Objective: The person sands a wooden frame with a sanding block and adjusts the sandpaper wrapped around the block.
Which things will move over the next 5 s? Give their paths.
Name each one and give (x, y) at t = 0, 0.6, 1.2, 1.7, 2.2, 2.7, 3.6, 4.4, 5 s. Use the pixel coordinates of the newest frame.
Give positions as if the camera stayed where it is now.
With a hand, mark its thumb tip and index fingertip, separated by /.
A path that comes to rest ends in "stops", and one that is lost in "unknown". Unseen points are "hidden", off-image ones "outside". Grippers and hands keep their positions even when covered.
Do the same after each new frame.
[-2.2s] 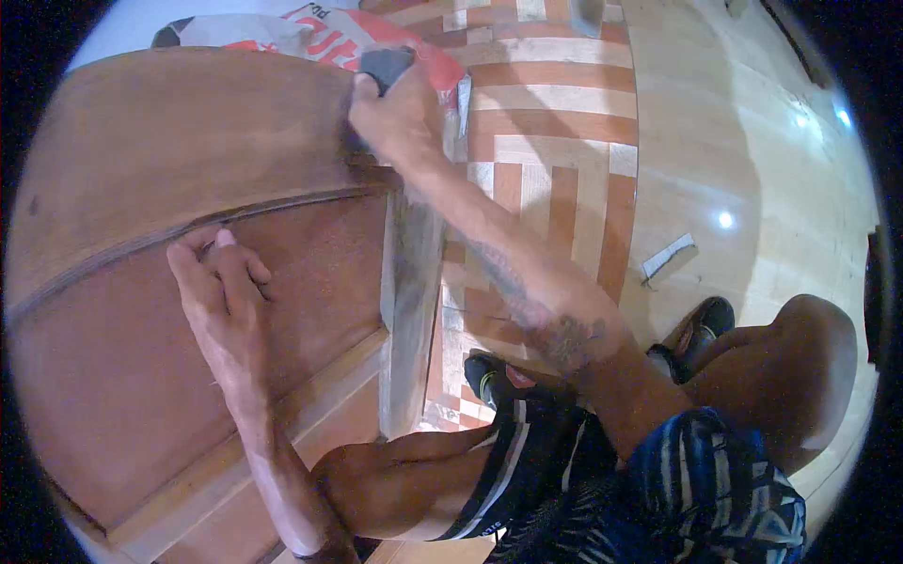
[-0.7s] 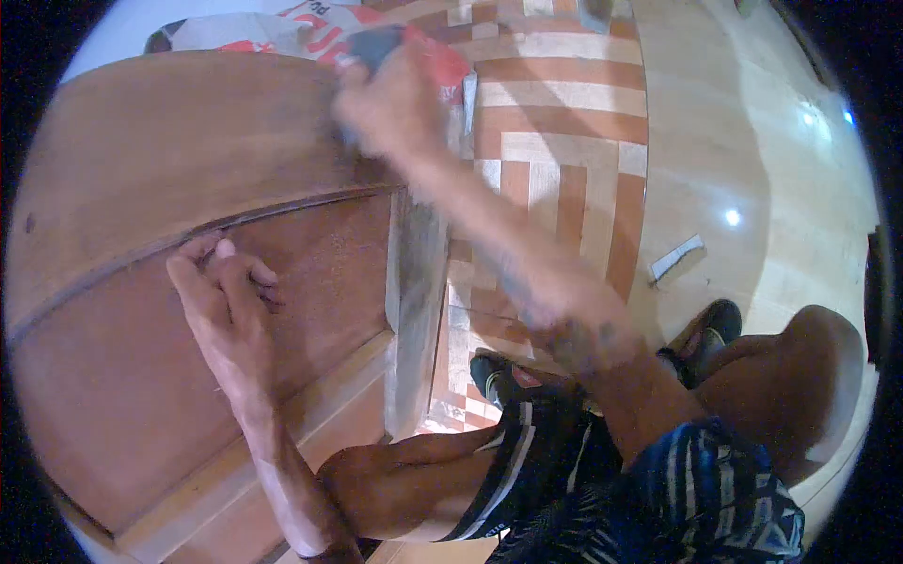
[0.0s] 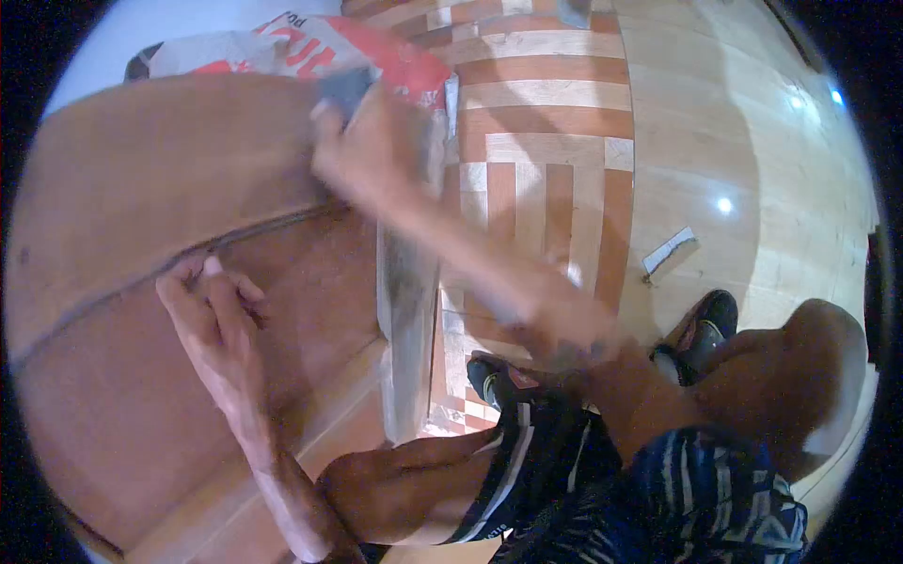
wooden sanding block wrapped in dark sandpaper: (344, 99) (321, 134) (366, 106) (386, 89) (273, 175) (326, 121) (396, 98) (297, 99) (316, 62)
right hand: (327, 113)/(352, 100) (304, 148)/(322, 120) (347, 122)/(359, 124) (367, 100)/(377, 100) (273, 167)/(314, 135) (315, 135)/(341, 117) (359, 123)/(377, 107) (282, 117)/(315, 113) (283, 84)/(317, 65)

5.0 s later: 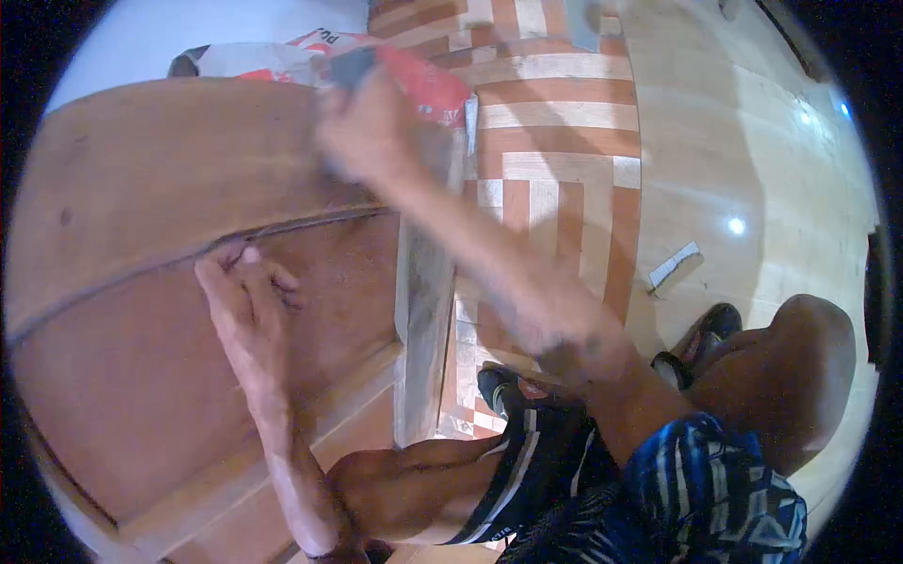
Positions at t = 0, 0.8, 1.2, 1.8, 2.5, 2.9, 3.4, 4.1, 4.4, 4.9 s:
wooden sanding block wrapped in dark sandpaper: (353, 78) (441, 127) (501, 126) (508, 107) (485, 135) (446, 174) (446, 179) (447, 189) (436, 186) (429, 185)
left hand: (252, 252)/(249, 252) (301, 140)/(257, 87) (422, 234)/(423, 180) (382, 271)/(359, 207) (417, 285)/(397, 229) (454, 250)/(389, 159) (471, 248)/(396, 156) (445, 244)/(378, 151) (443, 244)/(372, 152) (442, 239)/(360, 152)
right hand: (323, 95)/(352, 81) (425, 120)/(445, 119) (497, 91)/(496, 106) (507, 71)/(497, 75) (483, 95)/(458, 110) (442, 131)/(421, 143) (442, 138)/(412, 140) (465, 129)/(399, 152) (441, 121)/(380, 134) (418, 119)/(391, 138)

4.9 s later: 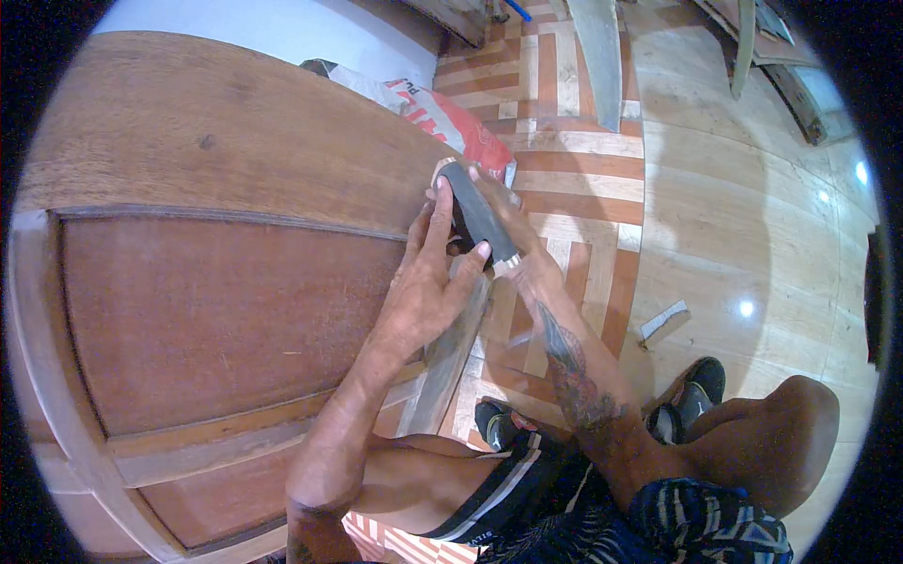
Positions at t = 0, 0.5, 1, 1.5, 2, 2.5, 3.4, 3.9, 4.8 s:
wooden sanding block wrapped in dark sandpaper: (477, 216) (474, 207) (468, 220) (466, 218) (470, 209) (478, 187) (464, 179) stops
left hand: (481, 251)/(436, 182) (477, 246)/(432, 185) (444, 211)/(441, 199) (459, 223)/(440, 195) (487, 247)/(451, 186) (466, 233)/(447, 198) (459, 228)/(430, 184) (493, 256)/(454, 188) (442, 262)/(411, 235)
right hand: (476, 170)/(453, 180) (470, 159)/(450, 179) (458, 172)/(443, 172) (455, 177)/(446, 164) (465, 163)/(452, 156) (483, 147)/(478, 149) (497, 147)/(455, 150) (493, 150)/(459, 150) (470, 168)/(475, 149)

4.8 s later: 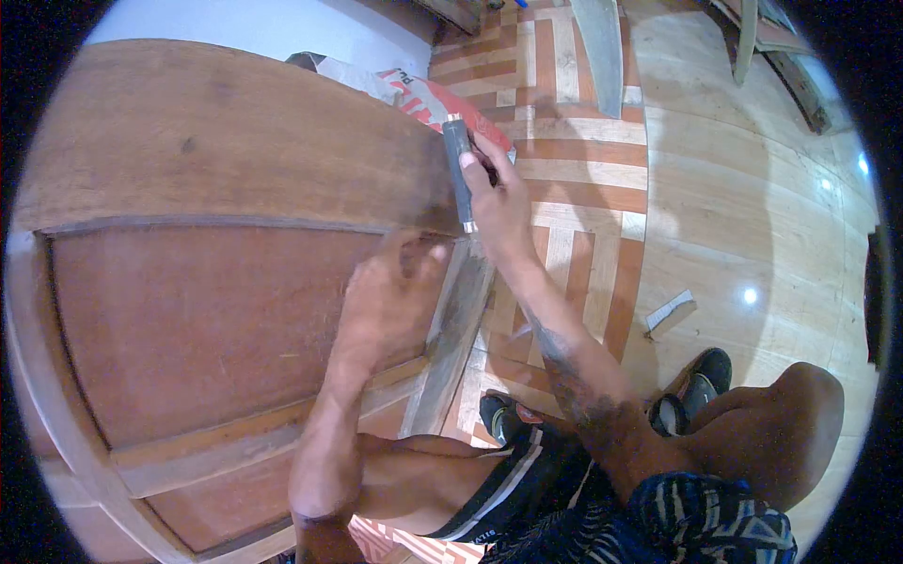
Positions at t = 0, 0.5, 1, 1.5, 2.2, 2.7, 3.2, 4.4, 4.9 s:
wooden sanding block wrapped in dark sandpaper: (463, 173) (425, 175) (414, 173) (375, 195) (360, 192) (432, 154) (439, 164) (376, 177) (379, 176)
left hand: (439, 256)/(407, 229) (357, 242)/(345, 235) (314, 226)/(318, 236) (311, 216)/(321, 226) (307, 217)/(318, 229) (300, 223)/(312, 233) (305, 219)/(314, 232) (291, 236)/(304, 239) (295, 225)/(304, 228)
right hand: (465, 158)/(471, 138) (421, 200)/(434, 159) (409, 199)/(418, 157) (386, 227)/(387, 177) (364, 225)/(368, 172) (411, 181)/(434, 141) (426, 190)/(447, 147) (376, 203)/(401, 155) (390, 210)/(403, 157)

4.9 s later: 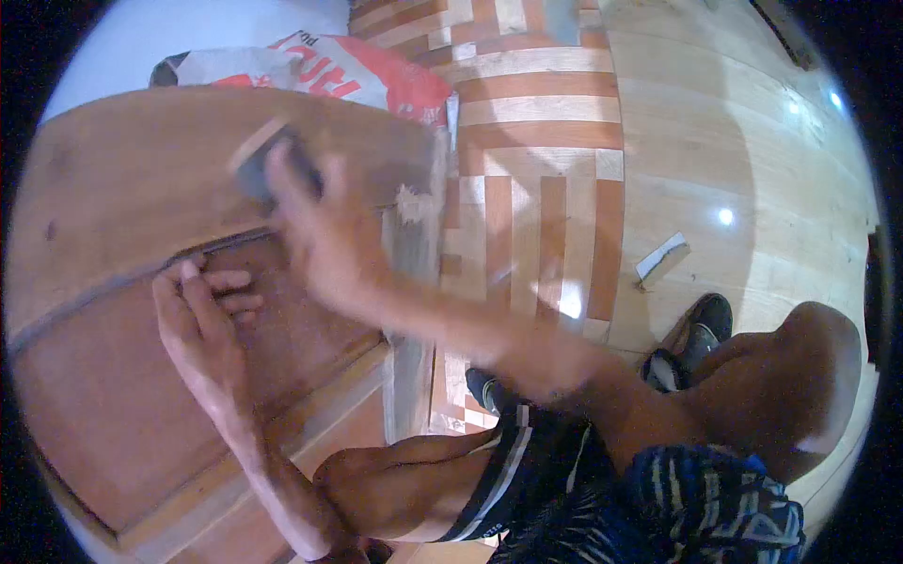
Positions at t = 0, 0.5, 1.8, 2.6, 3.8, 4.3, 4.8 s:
wooden sanding block wrapped in dark sandpaper: (277, 168) (383, 108) (235, 193) (264, 183) (291, 172) (383, 113) (343, 136)
left hand: (188, 265)/(204, 260) (190, 261)/(206, 265) (194, 258)/(204, 263) (197, 252)/(206, 261) (203, 249)/(207, 260) stops
right hand: (302, 205)/(300, 136) (354, 145)/(373, 93) (275, 220)/(256, 150) (292, 219)/(289, 150) (312, 200)/(312, 145) (348, 147)/(372, 113) (339, 180)/(340, 118)

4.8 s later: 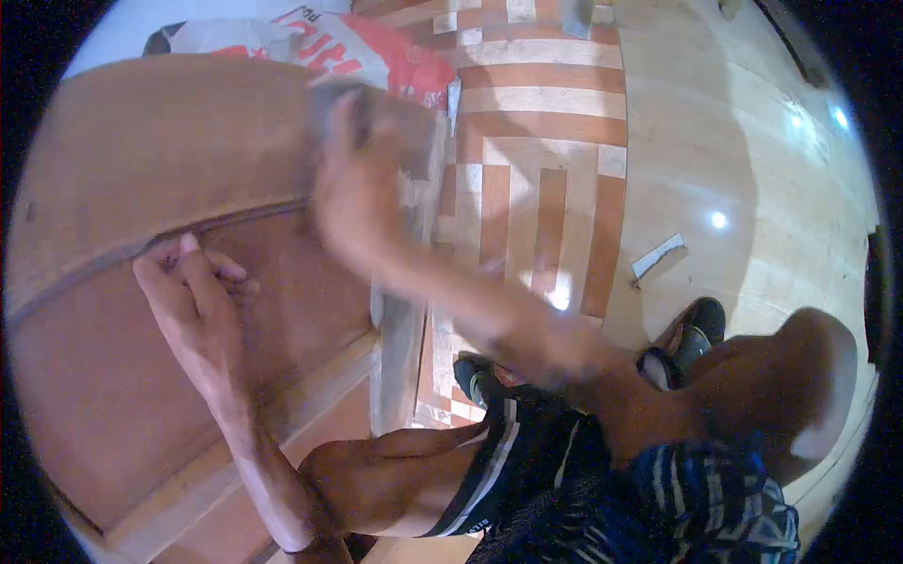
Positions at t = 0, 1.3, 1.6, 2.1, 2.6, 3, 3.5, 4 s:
wooden sanding block wrapped in dark sandpaper: (340, 116) (255, 167) (310, 132) (276, 153) (375, 69) (373, 74) (394, 108) (311, 158)
right hand: (334, 161)/(338, 96) (275, 214)/(266, 145) (316, 175)/(335, 122) (318, 152)/(350, 103) (340, 112)/(373, 57) (353, 99)/(384, 65) (342, 123)/(373, 114) (312, 193)/(340, 132)

